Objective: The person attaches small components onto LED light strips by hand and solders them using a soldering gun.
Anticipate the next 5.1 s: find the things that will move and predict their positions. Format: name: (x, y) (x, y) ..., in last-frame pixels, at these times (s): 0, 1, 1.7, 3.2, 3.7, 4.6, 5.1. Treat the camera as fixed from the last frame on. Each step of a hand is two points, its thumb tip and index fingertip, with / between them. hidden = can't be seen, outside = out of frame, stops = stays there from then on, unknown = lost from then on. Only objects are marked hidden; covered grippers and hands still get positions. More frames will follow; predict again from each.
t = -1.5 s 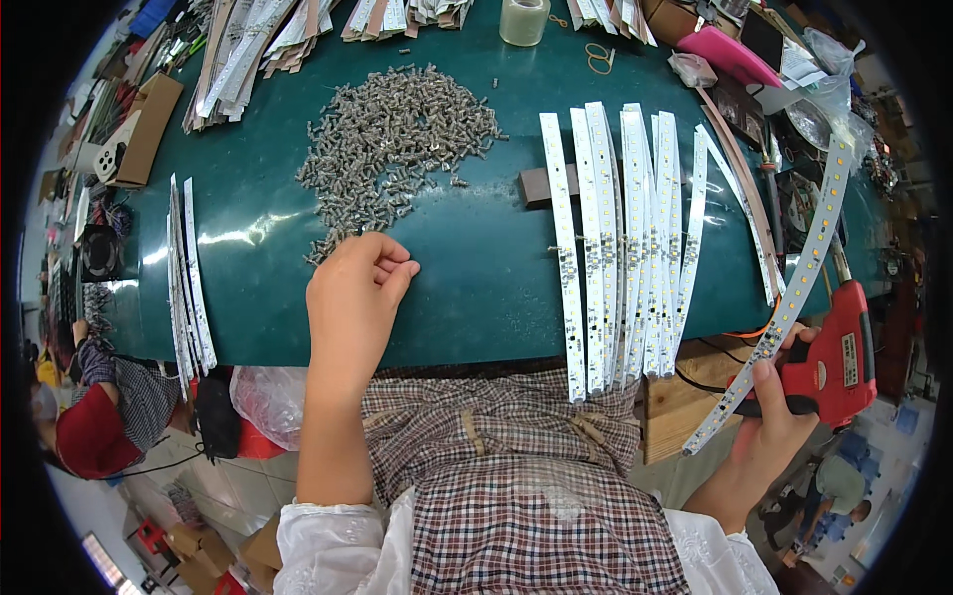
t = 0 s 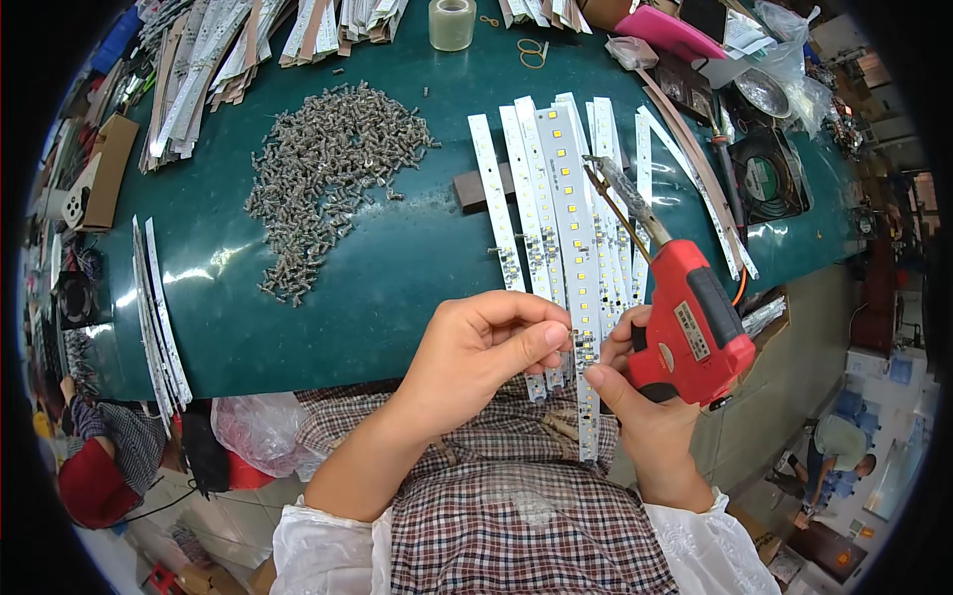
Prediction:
red soldering gun: (682, 297) (676, 302) (667, 304) (610, 357) stops
white LED strip: (581, 283) (572, 294) (524, 282) (478, 260) stops
left hand: (557, 327)/(565, 321) (554, 321)/(553, 317) (515, 285)/(513, 286) (455, 265)/(475, 232) stops
right hand: (592, 368)/(626, 321) (576, 375)/(617, 319) (576, 370)/(611, 318) (572, 406)/(576, 411) stops

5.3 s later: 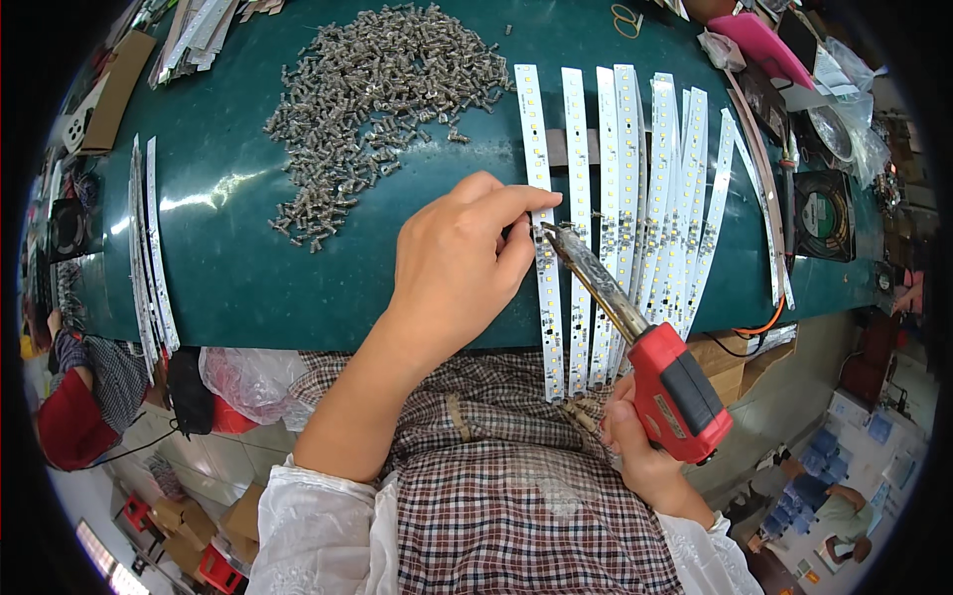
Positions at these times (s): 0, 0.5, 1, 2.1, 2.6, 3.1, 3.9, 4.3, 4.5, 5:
red soldering gun: (663, 364) (673, 370) (661, 367) (667, 366) (661, 364) (699, 375) (776, 176) (771, 181) stops
small cylindrical component: (529, 222) (532, 224) (531, 226) hidden (533, 222) (531, 223) (531, 226) (527, 224) (529, 228) (515, 238)
right hand: (611, 406)/(612, 403) (619, 407)/(621, 404) (613, 403)/(615, 407) (616, 403)/(620, 404) (612, 403)/(616, 409) (639, 411)/(648, 412) (771, 216)/(795, 194) (763, 216)/(789, 196) stops

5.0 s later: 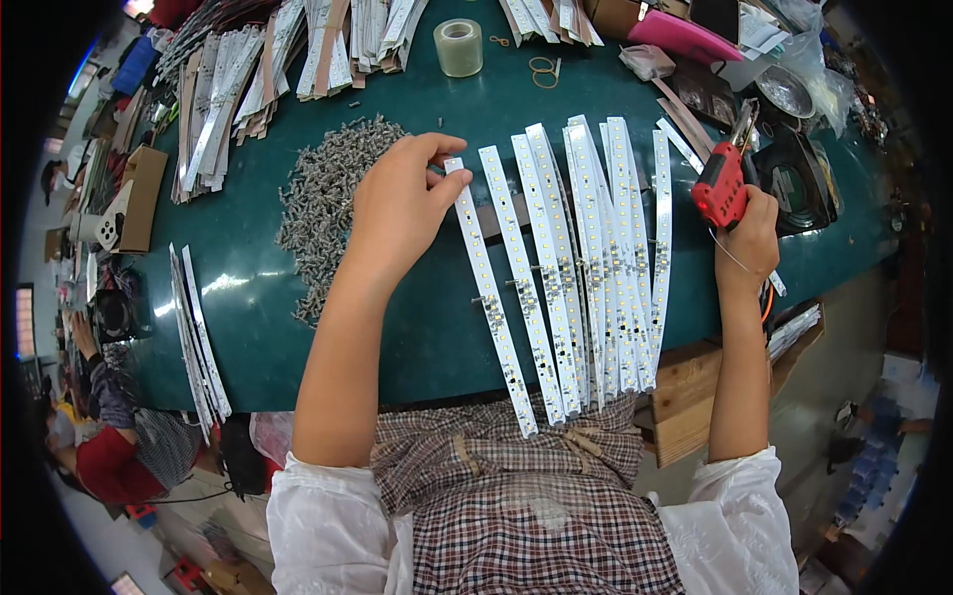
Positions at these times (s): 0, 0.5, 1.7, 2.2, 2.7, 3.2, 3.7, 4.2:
red soldering gun: (722, 177) (719, 178) (711, 178) (710, 178) (716, 181) (721, 178) (742, 169) (923, 331)
bunch of LED strips: (587, 271) (587, 269) (594, 272) (606, 267) (401, 300) (193, 335) (213, 327) (199, 331)
white LED strip: (686, 120) (686, 120) (686, 120) (686, 120) (686, 120) (686, 120) (695, 127) (878, 266)
small cylindrical component: (476, 300) (492, 286) hidden hidden hidden hidden hidden hidden
left hand: (461, 178)/(452, 148) (510, 154)/(489, 139) (639, 143)/(593, 120) (653, 141)/(619, 128) (401, 65)/(399, 85) (172, 221)/(171, 229) (188, 236)/(176, 225) (403, 233)/(392, 226)
right hand: (729, 212)/(746, 186) (728, 215)/(744, 188) (729, 214)/(739, 189) (731, 210)/(739, 188) (730, 211)/(742, 187) (731, 210)/(744, 183) (755, 204)/(760, 179) (885, 267)/(900, 266)

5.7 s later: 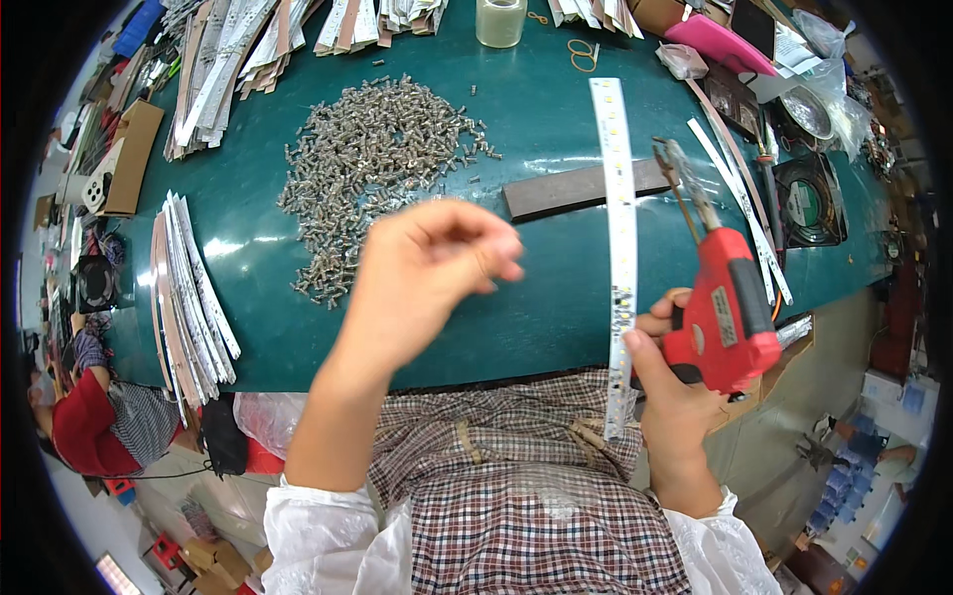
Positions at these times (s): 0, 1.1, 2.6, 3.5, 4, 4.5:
red soldering gun: (727, 287) (687, 300) (690, 383) (678, 380) (679, 379) (687, 381)
white LED strip: (622, 253) (583, 267) (581, 252) stops
small cylindrical component: (517, 265) (572, 314) hidden hidden hidden hidden
left hand: (503, 238)/(497, 234) (565, 305)/(566, 292) (560, 258)/(567, 239) (559, 256)/(570, 238) unknown
right hand: (627, 344)/(673, 296) (593, 355)/(633, 310) (639, 417)/(643, 405) (630, 413)/(636, 400) (629, 415)/(632, 404) (638, 411)/(643, 405)

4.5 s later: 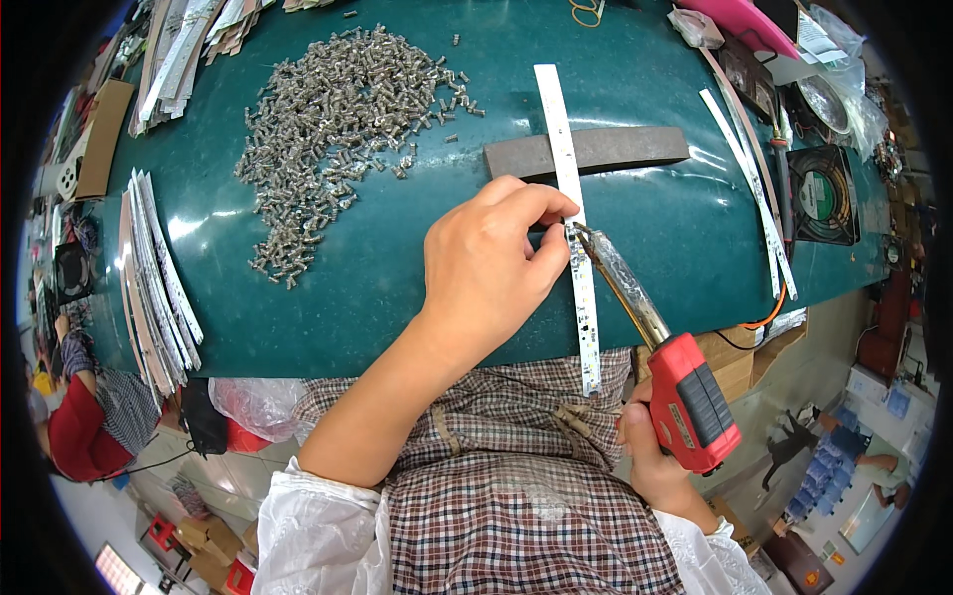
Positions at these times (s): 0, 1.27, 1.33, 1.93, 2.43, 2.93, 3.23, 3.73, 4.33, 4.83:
red soldering gun: (683, 376) (738, 155) (733, 159) (768, 191) (884, 382) (879, 376) (795, 318) (738, 310) (739, 310) (733, 315)
white LED strip: (575, 228) (584, 231) (582, 230) (609, 221) stops
white LED strip: (756, 138) (749, 159) (739, 162) (750, 170) (850, 329) (832, 364) (684, 263) (622, 259) (629, 259) (620, 264)
small cylindrical component: hidden (561, 228) (559, 228) (593, 215) stops
small cylindrical component: hidden hidden hidden hidden hidden hidden (571, 259) (598, 304) stops
left hand: (555, 234)/(562, 215) (556, 256)/(566, 214) (562, 262)/(570, 209) (595, 246)/(590, 196) (451, 145)/(447, 140) (499, 169)/(497, 146) (564, 260)/(569, 240) (587, 296)/(587, 283) (589, 300)/(596, 286) (594, 301)/(595, 292)
right hand: (629, 406)/(634, 399) (748, 203)/(764, 167) (745, 209)/(761, 173) (764, 214)/(792, 192) (860, 347)/(866, 332) (869, 355)/(877, 334) (669, 357)/(735, 310) (614, 357)/(674, 308) stops

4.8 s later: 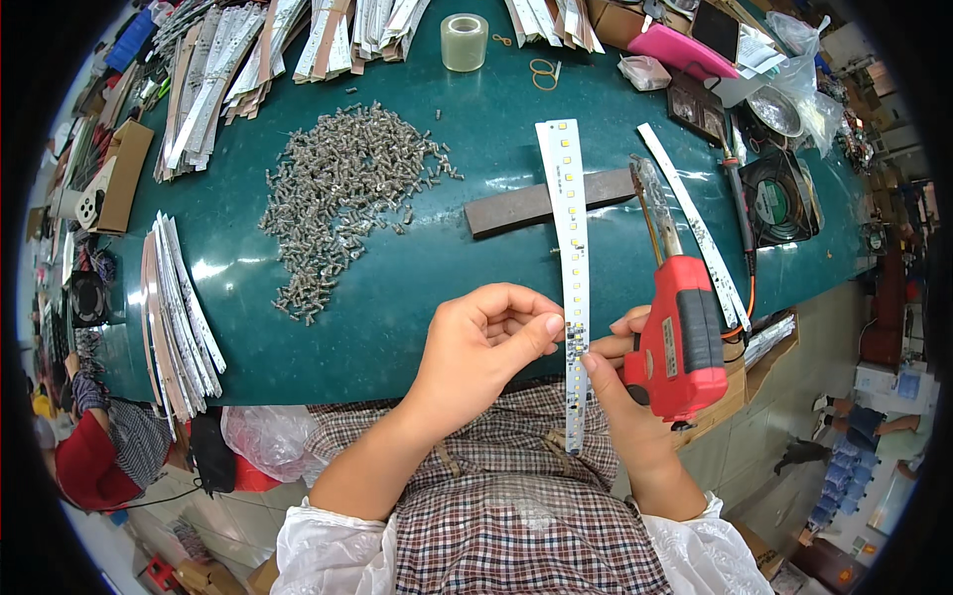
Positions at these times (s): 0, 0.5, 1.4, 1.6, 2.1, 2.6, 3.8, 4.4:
red soldering gun: (683, 317) (667, 331) (688, 319) (705, 346) (650, 378) (639, 370) (638, 369) (706, 368)
white LED strip: (575, 286) (564, 297) (531, 265) (529, 266) (531, 263) stops
small cylindrical component: (563, 324) (555, 322) (525, 265) (522, 259) stops
left hand: (556, 318)/(559, 313) (550, 314)/(542, 313) (520, 264)/(514, 266) (516, 262)/(504, 255) (512, 263)/(519, 243) stops
right hand: (584, 366)/(626, 320) (579, 360)/(617, 323) (605, 362)/(632, 321) (631, 373)/(653, 339) (603, 418)/(611, 392) (595, 407)/(600, 406) (597, 407)/(601, 404) (643, 399)/(653, 378)

